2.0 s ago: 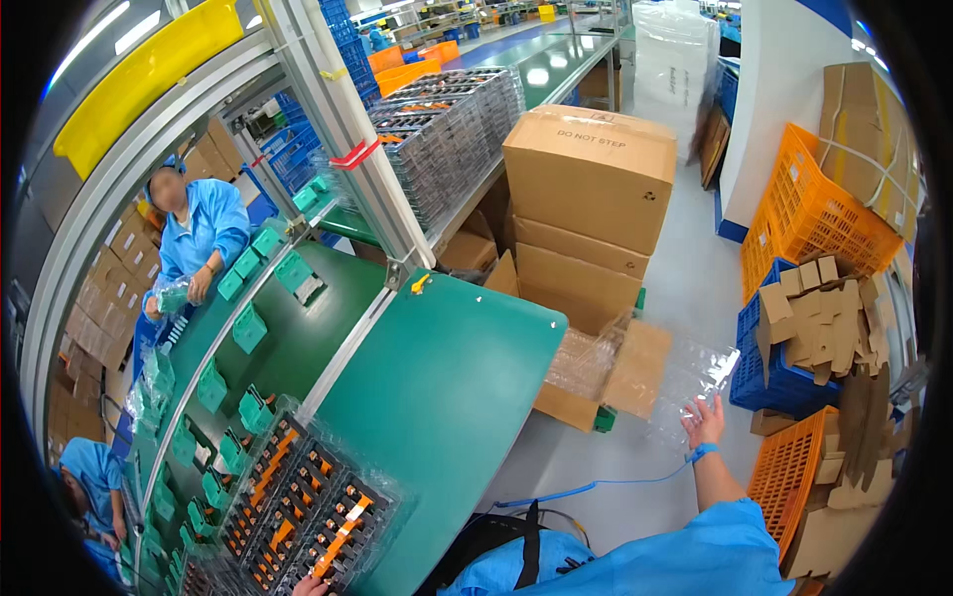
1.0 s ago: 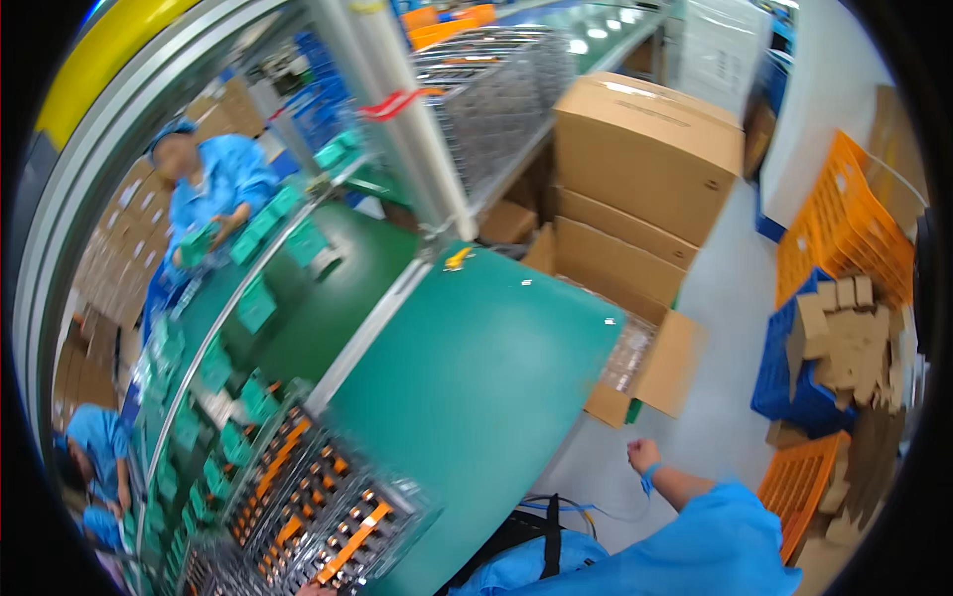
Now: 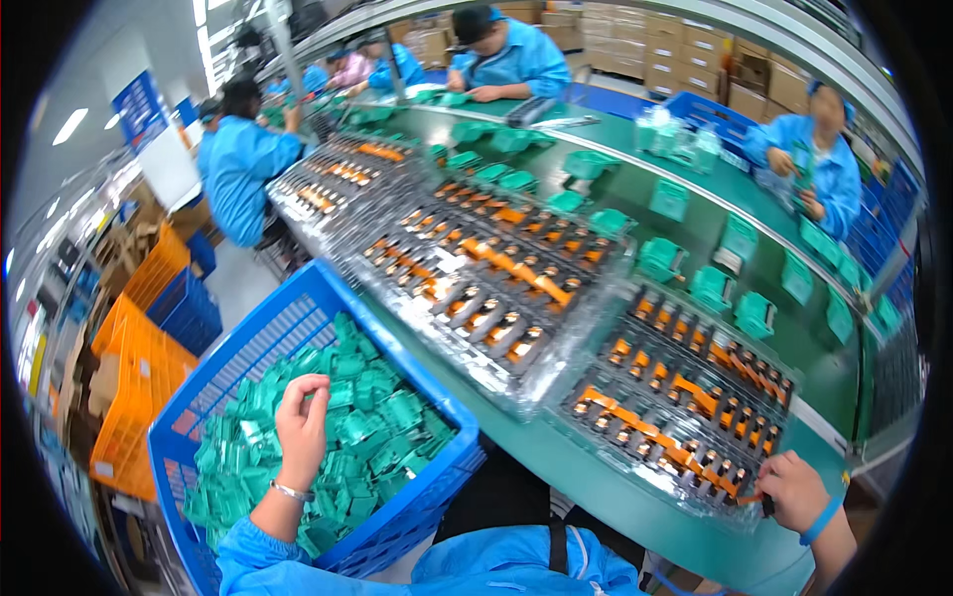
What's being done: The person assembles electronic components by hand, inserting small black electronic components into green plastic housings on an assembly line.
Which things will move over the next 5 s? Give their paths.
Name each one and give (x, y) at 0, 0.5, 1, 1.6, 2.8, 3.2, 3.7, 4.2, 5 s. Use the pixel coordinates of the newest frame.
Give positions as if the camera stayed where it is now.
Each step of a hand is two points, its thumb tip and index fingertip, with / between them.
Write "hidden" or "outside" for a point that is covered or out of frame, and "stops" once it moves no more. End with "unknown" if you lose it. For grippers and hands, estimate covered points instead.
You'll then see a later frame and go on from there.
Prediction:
green plastic housing: hidden (398, 410) (359, 395) (595, 385) (634, 391) (640, 402) (638, 411) (650, 410) (754, 318)
black component with orange ribbon: (764, 496) (721, 482) (696, 458) (701, 387) (691, 389) (685, 396) (671, 410) (681, 412) (771, 320)
left hand: (328, 394)/(328, 387) (416, 427)/(406, 390) (376, 426)/(353, 374) (585, 383)/(597, 346) (636, 417)/(628, 396) (636, 424)/(630, 403) (637, 431)/(631, 409) (643, 440)/(641, 408) (325, 414)/(319, 403)
right hand: (765, 508)/(761, 496) (727, 489)/(729, 472) (697, 465)/(695, 443) (706, 382)/(700, 391) (695, 403)/(702, 387) (689, 406)/(697, 391) (673, 417)/(678, 401) (685, 418)/(689, 397) (769, 318)/(771, 323)

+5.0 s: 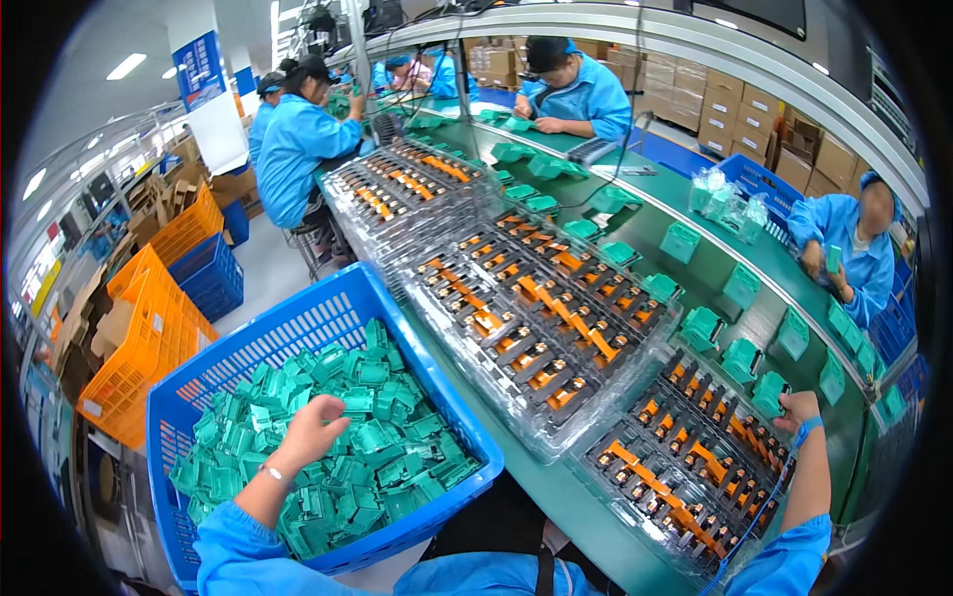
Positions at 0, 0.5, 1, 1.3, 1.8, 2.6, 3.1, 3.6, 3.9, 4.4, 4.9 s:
green plastic housing: hidden (386, 431) (334, 398) (422, 447) (663, 456) (662, 439) (663, 455) (666, 468) (678, 464) (755, 442) (773, 395)
black component with orange ribbon: hidden hidden (803, 458) (807, 471) (801, 482) (736, 451) (717, 457) (698, 472) (711, 469) (779, 430) (788, 399)
left hand: (343, 418)/(338, 406) (389, 451)/(393, 419) (343, 422)/(351, 389) (469, 443)/(526, 431) (681, 466)/(689, 451) (667, 465)/(665, 424) (671, 480)/(675, 431) (669, 493)/(682, 444) (675, 495)/(689, 441) (660, 485)/(676, 440) (363, 428)/(351, 397)
right hand: (782, 395)/(784, 400) (831, 442)/(829, 437) (781, 486)/(781, 478) (790, 490)/(789, 481) (790, 480)/(786, 471) (731, 469)/(740, 447) (714, 468)/(722, 453) (695, 479)/(700, 466) (708, 474)/(717, 460) (769, 460)/(774, 452) (783, 397)/(789, 397)

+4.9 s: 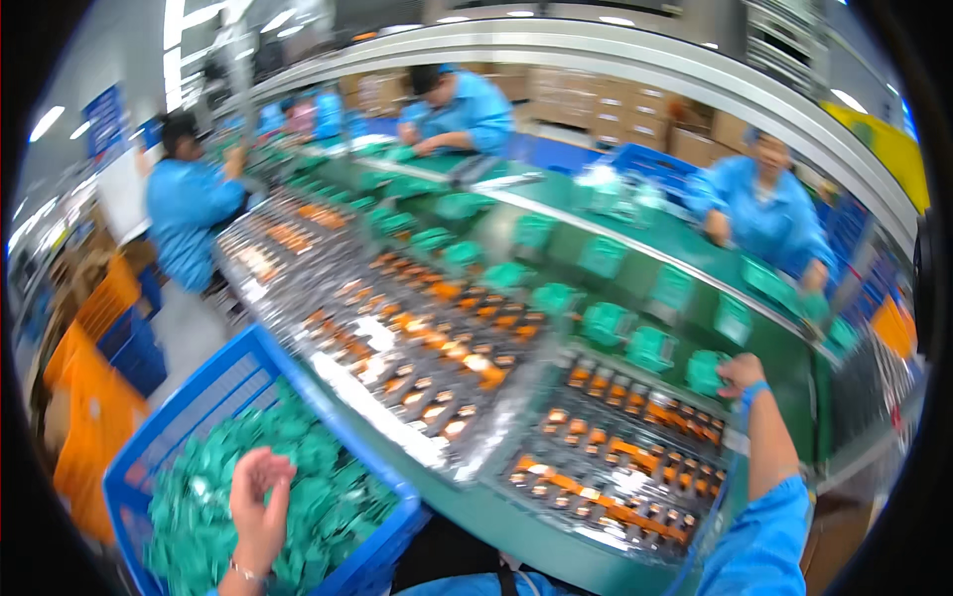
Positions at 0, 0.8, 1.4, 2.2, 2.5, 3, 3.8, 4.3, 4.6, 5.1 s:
green plastic housing: (707, 372) (691, 359) stops
green plastic housing: hidden (298, 446) (249, 428) (638, 495) (623, 489) (605, 449) (601, 447) (604, 455) (606, 463) (673, 446)
black component with orange ribbon: (725, 374) (708, 360) stops
black component with orange ribbon: hidden hidden hidden (736, 443) (736, 443) (725, 435) (645, 448) (631, 454) (625, 468) (693, 430)
left hand: (287, 482)/(270, 454) (326, 474)/(306, 439) (239, 433)/(242, 412) (599, 539)/(618, 461) (579, 495)/(584, 474) (571, 463)/(581, 455) (580, 475)/(575, 454) (579, 485)/(576, 461) (579, 490)/(576, 467) (586, 496)/(590, 451)
right hand: (721, 371)/(728, 369) (781, 413)/(779, 411) (749, 457)/(748, 456) (645, 491)/(638, 465) (649, 487)/(658, 449) (731, 448)/(728, 436) (642, 464)/(650, 458) (630, 467)/(636, 453) (620, 478)/(626, 466) (685, 468)/(687, 456)

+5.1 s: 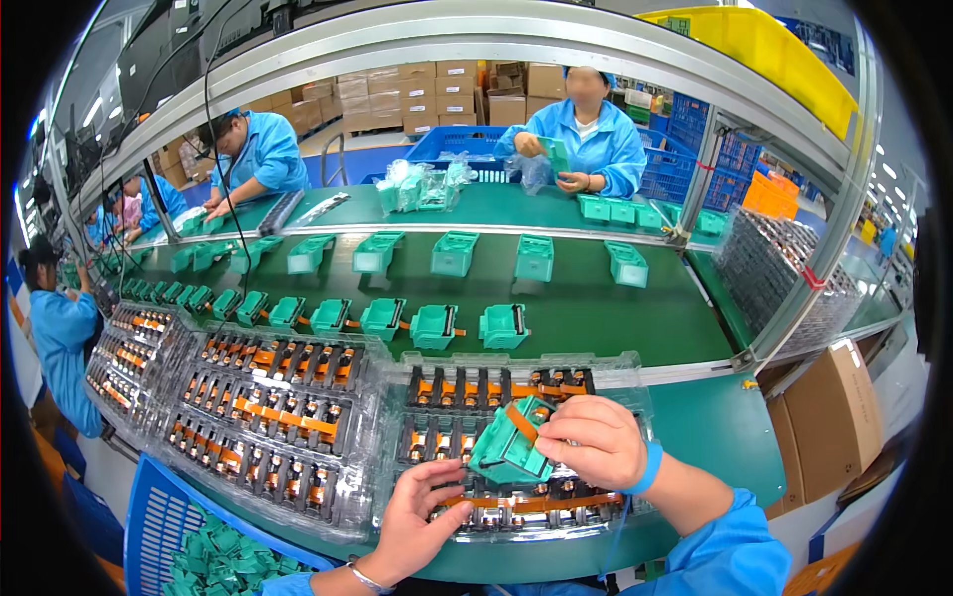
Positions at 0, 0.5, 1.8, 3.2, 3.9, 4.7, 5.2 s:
green plastic housing: (514, 443) (586, 319) (524, 329) stops
green plastic housing: hidden hidden hidden (167, 561) (465, 466) (479, 473) (488, 470)
black component with orange ribbon: (536, 413) (604, 314) (542, 323) stops
black component with orange ribbon: hidden (590, 385) (615, 332) (530, 407) (530, 435) (503, 458) (510, 461)
left hand: (471, 510)/(448, 468) (472, 507)/(468, 480) (203, 561)/(192, 551) (194, 574)/(173, 548) (454, 492)/(422, 444) (472, 508)/(439, 452) (477, 506)/(444, 449)
right hand: (555, 448)/(543, 441) (598, 316)/(605, 313) (618, 332)/(616, 333) (537, 407)/(529, 408) (528, 446)/(526, 436) (506, 464)/(502, 448) (507, 468)/(504, 455)

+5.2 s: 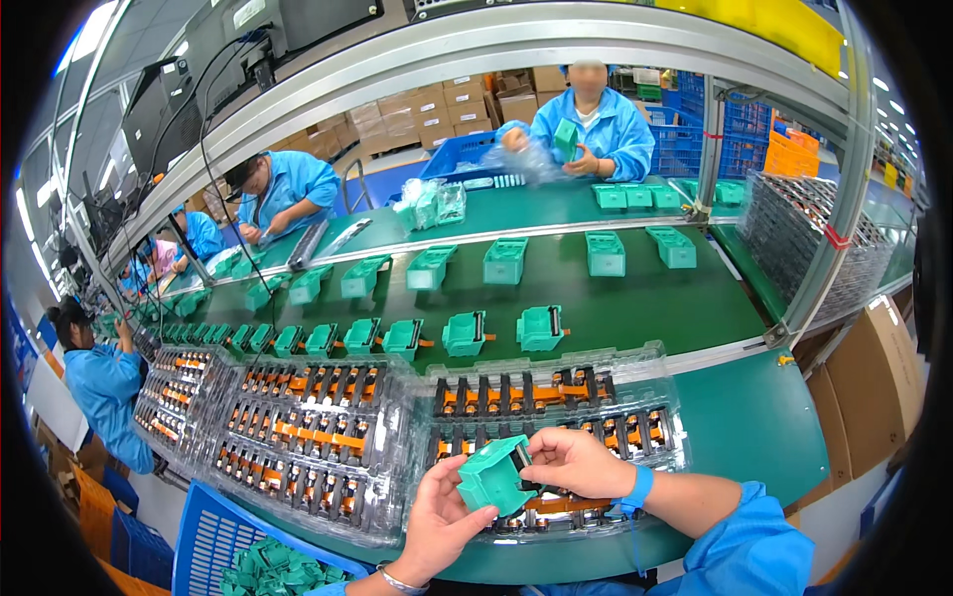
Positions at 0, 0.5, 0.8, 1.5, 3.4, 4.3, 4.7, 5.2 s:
green plastic housing: (496, 477) (602, 314) (591, 322) (533, 334) stops
green plastic housing: hidden hidden hidden hidden (475, 514) (481, 476) (466, 462) (475, 478)
black component with orange ribbon: (523, 466) (619, 308) (607, 314) (550, 328) stops
black component with orange ribbon: hidden hidden hidden (589, 381) (511, 517) (507, 455) (512, 446) (506, 460)
left hand: (494, 511)/(462, 458) (487, 506)/(478, 472) (494, 505)/(488, 475) (378, 584)/(377, 572) (458, 524)/(483, 510) (462, 499)/(460, 481) (458, 497)/(445, 479) (473, 514)/(458, 492)
right hand: (526, 473)/(524, 459) (617, 309)/(625, 305) (603, 318)/(612, 318) (617, 368)/(604, 363) (525, 507)/(490, 507) (516, 456)/(511, 457) (522, 460)/(523, 442) (515, 472)/(514, 452)

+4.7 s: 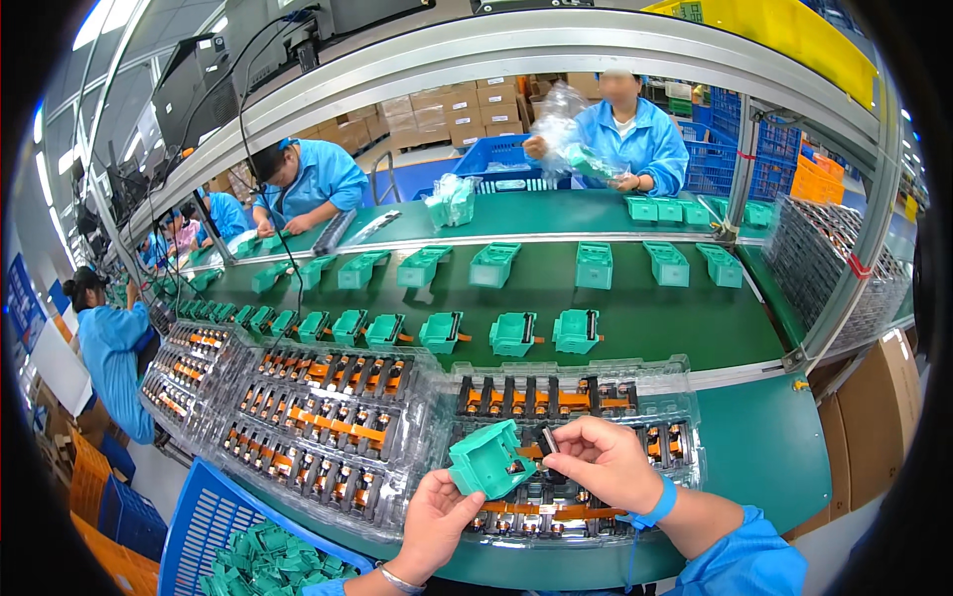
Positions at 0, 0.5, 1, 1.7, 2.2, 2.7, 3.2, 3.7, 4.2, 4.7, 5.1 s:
green plastic housing: (491, 460) (500, 477) (512, 483) (654, 319) (627, 323) (593, 330) stops
green plastic housing: hidden hidden hidden hidden hidden hidden (217, 586) (220, 584) (419, 562) (517, 477) (513, 485)
black component with orange ribbon: (548, 446) (537, 461) (542, 475) (673, 316) (644, 316) (609, 326) stops
black component with orange ribbon: hidden hidden hidden hidden hidden (604, 384) (577, 371) (525, 474) (513, 496) (541, 466) (525, 490)
left hand: (478, 495)/(467, 476) (493, 513)/(480, 490) (496, 516)/(484, 493) (496, 507)/(486, 477) (501, 506)/(500, 483) (461, 559)/(465, 538) (234, 589)/(208, 577) outside/(213, 591) (399, 579)/(404, 569) (481, 505)/(477, 469) (499, 515)/(496, 497)
right hand: (550, 461)/(552, 444) (540, 474)/(540, 454) (536, 486)/(536, 467) (663, 320)/(672, 315) (644, 316)/(652, 314) (619, 381)/(608, 375) (583, 378)/(588, 374) (532, 486)/(530, 478) (517, 497)/(507, 503) (541, 471)/(532, 476) (530, 493)/(534, 489)

